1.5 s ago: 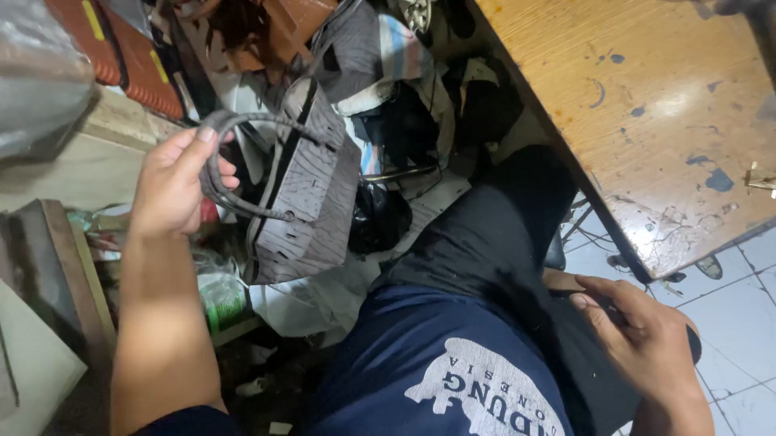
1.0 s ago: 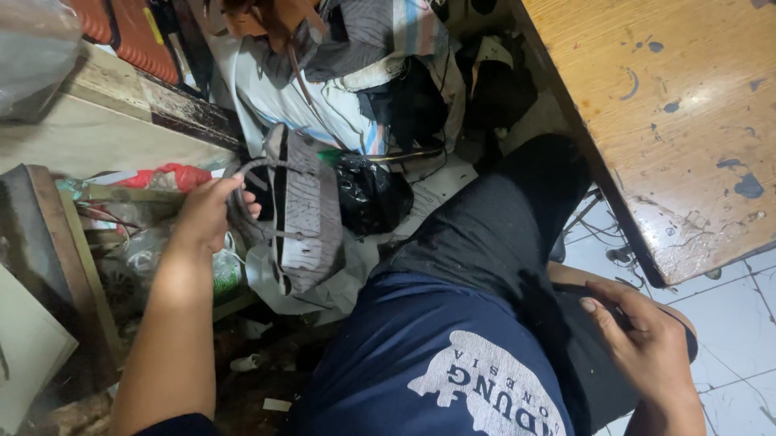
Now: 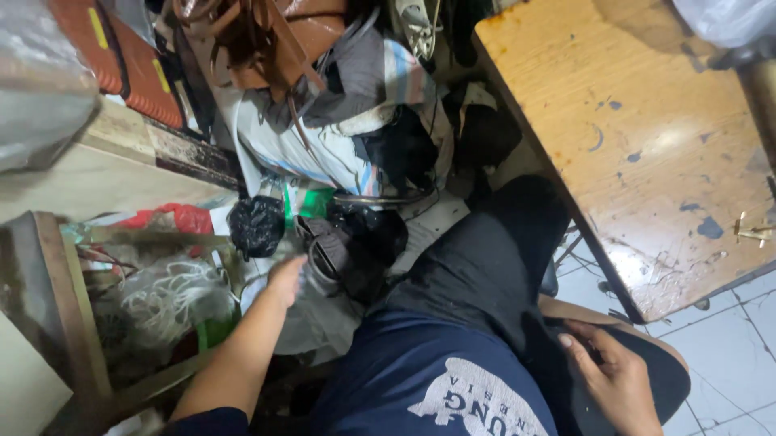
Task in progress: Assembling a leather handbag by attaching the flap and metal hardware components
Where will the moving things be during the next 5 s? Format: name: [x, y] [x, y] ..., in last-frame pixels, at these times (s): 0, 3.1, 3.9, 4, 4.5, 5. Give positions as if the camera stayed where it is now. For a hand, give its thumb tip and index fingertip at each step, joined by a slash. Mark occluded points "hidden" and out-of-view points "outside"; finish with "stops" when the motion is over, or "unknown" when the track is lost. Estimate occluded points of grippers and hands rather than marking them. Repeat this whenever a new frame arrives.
gray textured handbag: [339, 258] [349, 288] stops
brown leather handbag: [273, 39] outside outside outside outside [567, 303]
flat steel leather knife: [560, 320] hidden outside outside outside outside
left hand: [302, 257]/[301, 264] outside [440, 417]/[450, 404] outside/[471, 429] outside [540, 402]/[553, 375]
right hand: [565, 344]/[569, 332] [575, 381]/[578, 373] outside outside outside outside

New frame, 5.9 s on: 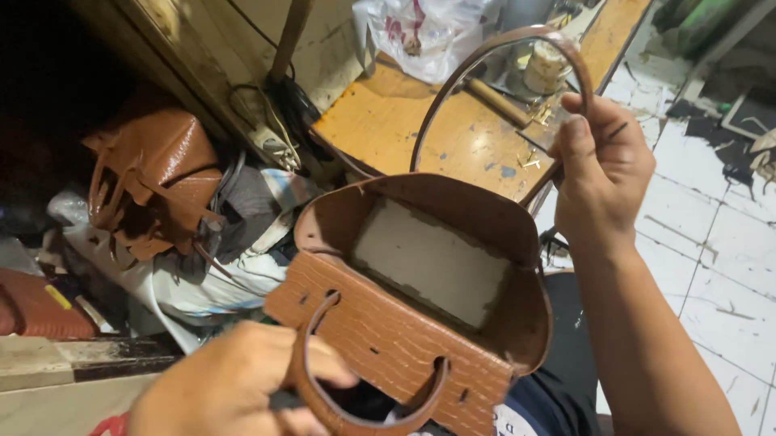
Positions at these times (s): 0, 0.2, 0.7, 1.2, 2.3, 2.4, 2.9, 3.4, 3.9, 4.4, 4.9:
brown leather handbag: [418, 291] [444, 286] [462, 276] [440, 264] [443, 266] [442, 266] [447, 254] [444, 259] [436, 255] [438, 258] [437, 261]
flat steel leather knife: [616, 131] [609, 128] hidden hidden hidden hidden [423, 314] [415, 315] [436, 268] [429, 275] [430, 267]
left hand: [322, 415]/[348, 366] [356, 339]/[342, 270] [427, 299]/[404, 274] [402, 270]/[395, 245] [390, 274]/[391, 238] [390, 269]/[393, 238] [403, 246]/[389, 249] [386, 262]/[397, 241] [388, 266]/[403, 248] [394, 265]/[382, 269] [387, 270]/[392, 253]
right hand: [572, 124]/[571, 105] [569, 119]/[564, 106] [524, 145]/[514, 123] [534, 224]/[532, 212] [514, 232]/[537, 181] [506, 246]/[512, 226] [418, 288]/[411, 272] [412, 288]/[406, 274] [424, 264]/[434, 257] [428, 279]/[427, 269] [430, 271]/[437, 264]

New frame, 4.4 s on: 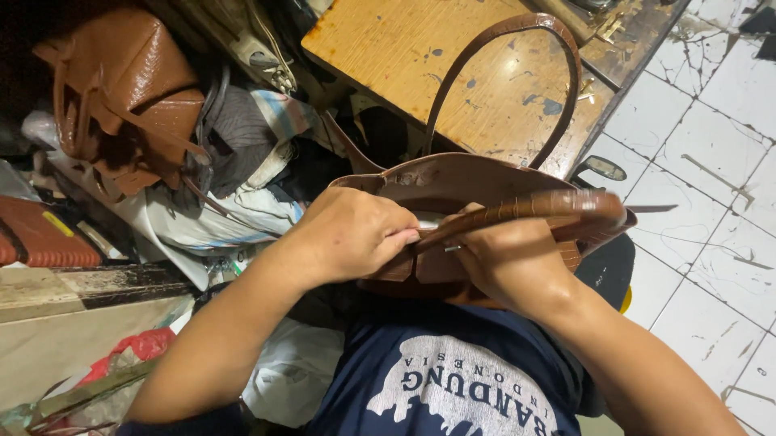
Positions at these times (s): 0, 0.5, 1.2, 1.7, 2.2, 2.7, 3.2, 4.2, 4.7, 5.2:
brown leather handbag: [467, 230] [465, 233] [463, 234] [465, 237] [461, 243] [459, 245] [461, 246] [455, 246] stops
flat steel leather knife: [453, 247] [455, 237] [441, 236] [440, 233] [440, 227] [444, 224] [441, 224] [505, 230] [539, 233] hidden
left hand: [413, 239]/[398, 241] [404, 243]/[411, 220] [403, 244]/[401, 232] [417, 247]/[409, 229] [415, 231]/[388, 238] [399, 241]/[409, 224] [400, 245]/[407, 234] [363, 237]/[391, 229] [459, 305]/[478, 262] [478, 246]/[475, 224]
right hand: [451, 252]/[451, 239] [455, 242]/[463, 233] [443, 245]/[455, 231] [442, 249]/[454, 231] [445, 244]/[454, 226] [440, 245]/[452, 225] [438, 248]/[447, 227] [532, 252]/[520, 215] [520, 266]/[534, 241] [523, 259]/[533, 239]

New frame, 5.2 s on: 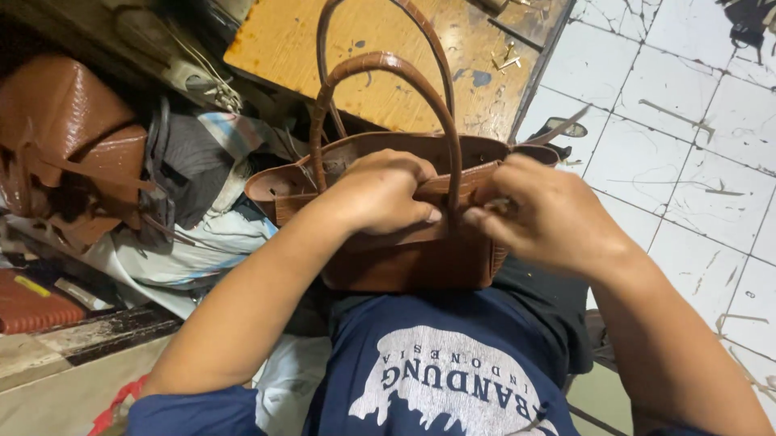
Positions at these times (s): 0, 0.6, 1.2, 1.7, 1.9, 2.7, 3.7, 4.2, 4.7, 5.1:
brown leather handbag: [406, 218] [406, 218] [407, 216] [407, 216] [406, 217] [402, 216] [408, 217] [419, 214] [441, 214] [438, 218]
flat steel leather knife: hidden hidden [477, 197] [483, 200] [484, 196] [485, 202] [510, 203] [520, 198] [561, 182] [557, 182]
left hand: [434, 216]/[430, 195] [433, 226]/[434, 203] [431, 226]/[433, 220] [433, 219]/[427, 216] [431, 221]/[430, 212] [441, 208]/[445, 204] [332, 208]/[334, 210] [351, 197]/[359, 189] [377, 168]/[380, 161] [366, 171]/[368, 168]
right hand: [476, 220]/[482, 197] [470, 217]/[462, 175] [476, 221]/[477, 197] [476, 215]/[475, 208] [471, 211]/[472, 204] [479, 210]/[471, 201] [514, 210]/[481, 186] [528, 204]/[499, 193] [565, 183]/[542, 169] [541, 181]/[538, 169]

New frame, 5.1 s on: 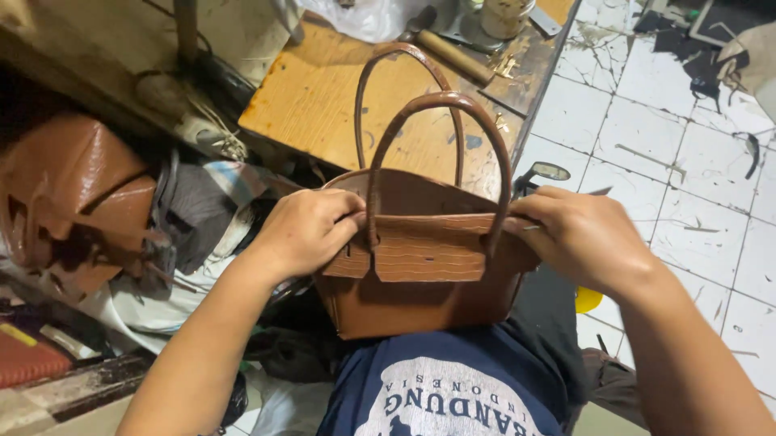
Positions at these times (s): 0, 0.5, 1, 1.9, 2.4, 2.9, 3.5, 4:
gold metal turn-lock piece: [487, 122] [487, 122] [487, 122] [487, 122] [487, 122] [498, 127] [522, 210] [457, 266]
flat steel leather knife: [531, 226] [510, 191] [505, 208] [548, 202] hidden hidden [619, 235] [503, 271]
left hand: [356, 219]/[358, 215] [363, 187]/[356, 193] [429, 257]/[433, 208] [363, 209]/[365, 212] [388, 226]/[382, 212] [386, 229]/[383, 210] [426, 266]/[424, 215] [436, 245]/[438, 222]
right hand: [517, 225]/[513, 214] [503, 201]/[511, 197] [496, 201]/[501, 192] [533, 207]/[529, 200] [523, 197]/[522, 183] [497, 150]/[496, 134] [557, 250]/[545, 236] [451, 296]/[456, 271]

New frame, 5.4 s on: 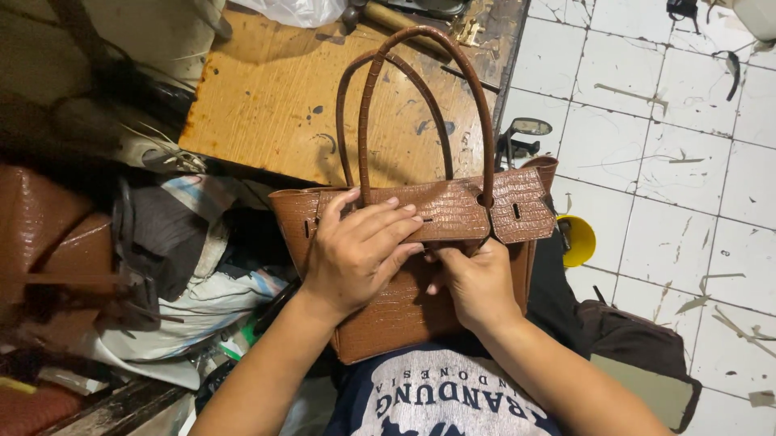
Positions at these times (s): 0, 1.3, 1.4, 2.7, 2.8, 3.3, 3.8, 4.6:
brown leather handbag: [418, 260] [415, 259] [414, 260] [410, 264] [410, 260] [414, 273] [407, 321] [459, 325]
gold metal turn-lock piece: [430, 252] hidden hidden [416, 220] [416, 220] [414, 246] [441, 325] [440, 214]
flat steel leather knife: hidden hidden hidden [502, 233] [503, 229] [505, 223] [506, 217] [580, 223]
left hand: [421, 247]/[422, 223] [413, 252]/[423, 237] [412, 253]/[424, 233] [388, 205]/[359, 190] [386, 201]/[359, 196] [387, 220]/[361, 202] [396, 305]/[358, 282] [398, 218]/[388, 227]
right hand: [436, 244]/[436, 247] [430, 250]/[424, 248] [425, 253]/[420, 245] [452, 228]/[454, 233] [452, 226]/[453, 228] [553, 254]/[556, 259] [535, 229]/[519, 222] [542, 218]/[537, 238]

